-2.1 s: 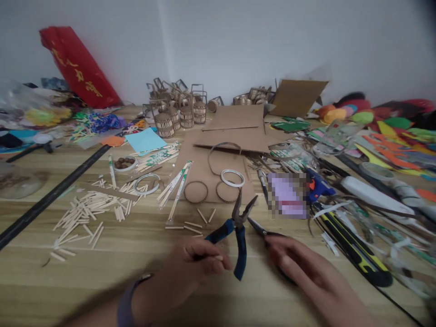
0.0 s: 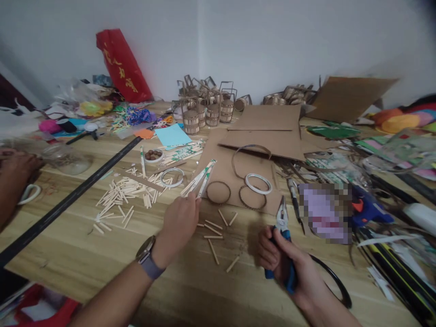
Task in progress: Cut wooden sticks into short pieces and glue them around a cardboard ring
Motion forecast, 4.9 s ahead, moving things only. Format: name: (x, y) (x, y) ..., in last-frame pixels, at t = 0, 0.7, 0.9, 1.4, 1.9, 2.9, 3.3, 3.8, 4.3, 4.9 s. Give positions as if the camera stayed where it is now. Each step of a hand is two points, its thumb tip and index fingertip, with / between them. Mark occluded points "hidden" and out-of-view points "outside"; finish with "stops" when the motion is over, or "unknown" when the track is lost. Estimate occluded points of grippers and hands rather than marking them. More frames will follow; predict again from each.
blue-handled pliers: (282, 232) (288, 233) (309, 233) (275, 248) (261, 267) (273, 262) (262, 244) (284, 238) (265, 246) (272, 242)
clear and green chopstick wrapper: (202, 188) (248, 206) (269, 247) (260, 245) (252, 273) hidden hidden hidden hidden hidden
wooden chopstick: (202, 188) (247, 206) (267, 246) (264, 229) (224, 230) (247, 261) (256, 243) (274, 229) (238, 215) (232, 196)
wooden chopstick: (204, 188) (249, 207) (269, 248) (265, 230) (227, 229) (248, 264) (251, 248) stops
left hand: (197, 200)/(193, 205) (231, 238)/(219, 260) (249, 270)/(239, 287) (258, 257)/(251, 287) (219, 197)/(217, 215) (237, 209)/(235, 225) (227, 204)/(229, 214) (261, 248)/(263, 261) (254, 234)/(253, 244) (250, 231)/(248, 239)
right hand: (273, 229)/(270, 239) (271, 232)/(262, 225) (296, 220)/(285, 218) (258, 241)/(260, 256) (244, 271)/(257, 289) (264, 268)/(264, 273) (254, 248)/(262, 261) (261, 238)/(269, 251) (244, 254)/(242, 228) (255, 242)/(258, 259)

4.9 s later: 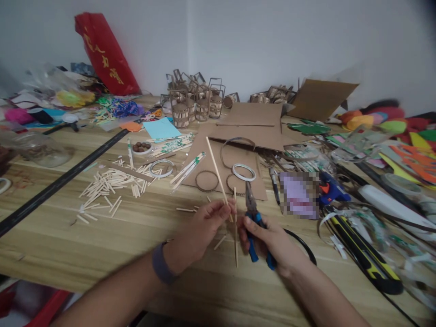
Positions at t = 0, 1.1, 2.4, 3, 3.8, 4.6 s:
blue-handled pliers: (253, 216) (261, 243) (249, 242) stops
wooden chopstick: (219, 178) (238, 199) (244, 214) stops
left hand: (234, 206)/(233, 215) (240, 223)/(236, 233) (245, 239)/(239, 250) (244, 238)/(238, 249) (244, 238)/(236, 249) (241, 234)/(238, 247)
right hand: (239, 216)/(242, 232) (277, 278)/(258, 263) (274, 285)/(249, 264) (275, 286)/(247, 263) (265, 279)/(250, 264) (271, 285)/(237, 254)

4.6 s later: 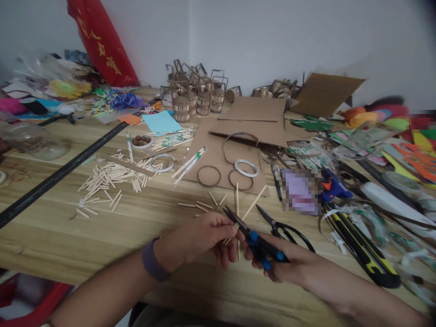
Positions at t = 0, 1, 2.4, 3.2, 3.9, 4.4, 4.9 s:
blue-handled pliers: (251, 237) (272, 219) (243, 240) (248, 224) (241, 232) (252, 223) (257, 236)
wooden chopstick: (249, 212) (246, 213) (262, 216) (229, 195) (230, 189) (223, 184) (244, 210)
left hand: (245, 230)/(241, 243) (231, 218)/(231, 232) (240, 226)/(237, 237) (240, 214)/(236, 225) (240, 209)/(243, 221) (228, 201)/(230, 208) (244, 228)/(241, 240)
right hand: (275, 281)/(240, 249) (254, 217)/(255, 217) (252, 239)/(230, 221) (232, 224)/(237, 203) (240, 228)/(233, 235) (257, 250)/(244, 235) (279, 274)/(260, 258)

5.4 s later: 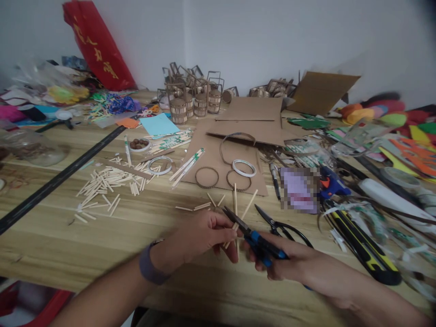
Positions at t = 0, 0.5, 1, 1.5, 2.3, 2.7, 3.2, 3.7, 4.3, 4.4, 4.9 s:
blue-handled pliers: (251, 237) (251, 237) (253, 239) (251, 237) (261, 225) (246, 215) (240, 219) (238, 219) (237, 221) (236, 220) (256, 217)
wooden chopstick: (243, 215) (245, 215) (245, 216) (244, 215) (227, 189) (242, 214) (236, 221) (234, 223) (233, 223) (235, 223) (244, 223)
left hand: (242, 233)/(242, 245) (241, 233)/(243, 246) (241, 234)/(242, 251) (241, 227)/(241, 240) (226, 201)/(226, 214) (234, 222)/(229, 233) (228, 226)/(224, 235) (226, 227)/(223, 234) (225, 229)/(222, 237) (224, 228)/(222, 235) (232, 220)/(227, 232)
right hand: (273, 276)/(255, 259) (274, 278)/(252, 259) (261, 266)/(250, 258) (272, 276)/(254, 260) (252, 241)/(251, 239) (245, 221)/(238, 217) (244, 228)/(239, 224) (244, 228)/(239, 225) (241, 229)/(238, 225) (241, 228)/(238, 224) (245, 219)/(244, 223)

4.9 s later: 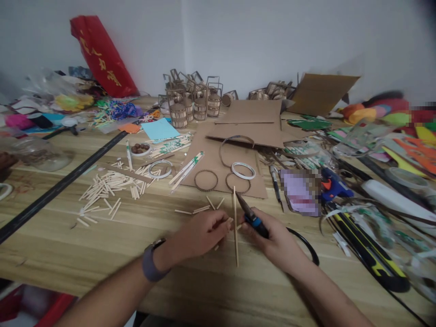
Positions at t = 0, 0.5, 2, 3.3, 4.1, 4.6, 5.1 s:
blue-handled pliers: (254, 220) (246, 229) (259, 230) (253, 246) (251, 242) (251, 243) (253, 233)
wooden chopstick: (242, 226) (232, 221) (230, 214) (242, 230) (240, 227) (241, 226) (230, 205)
left hand: (229, 223)/(225, 235) (235, 225)/(234, 236) (235, 223)/(236, 229) (240, 248)/(244, 258) (240, 235)/(240, 250) (242, 232)/(239, 249) (228, 211)/(231, 225)
right hand: (243, 222)/(242, 226) (242, 233)/(234, 213) (247, 234)/(244, 233) (256, 274)/(250, 264) (246, 260)/(240, 254) (247, 263)/(241, 254) (244, 247)/(242, 245)

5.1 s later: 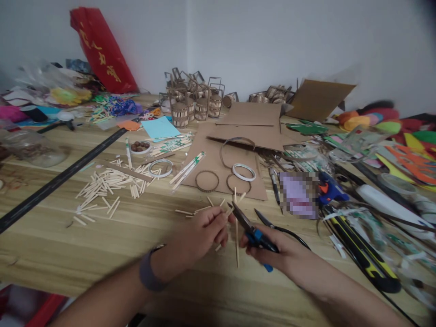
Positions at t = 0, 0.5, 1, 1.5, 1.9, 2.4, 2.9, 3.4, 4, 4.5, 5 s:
blue-handled pliers: (255, 235) (248, 214) (240, 219) (262, 220) (242, 226) (250, 215) (239, 213) (263, 205) (242, 222) (247, 218) (234, 231)
wooden chopstick: (234, 206) (235, 219) (231, 224) (233, 217) hidden hidden hidden hidden hidden hidden hidden
wooden chopstick: (237, 228) (237, 228) (237, 228) (237, 228) (237, 228) (237, 228) (241, 229) (246, 214) (220, 196) (215, 187) (222, 186)
left hand: (232, 213)/(233, 226) (230, 223)/(230, 231) (222, 230)/(224, 232) (233, 215)/(229, 233) (242, 229)/(240, 237) (234, 217)/(231, 231) (219, 211)/(220, 216) (248, 238)/(247, 251) (230, 209)/(230, 221) (227, 206)/(227, 215) (233, 213)/(234, 221)
right hand: (247, 249)/(244, 247) (250, 221)/(241, 209) (243, 228)/(239, 225) (247, 224)/(248, 228) (235, 234)/(231, 225) (240, 218)/(238, 215) (239, 218)/(238, 216) (246, 205)/(251, 207) (226, 230)/(233, 224) (229, 225)/(237, 222) (233, 242)/(224, 234)

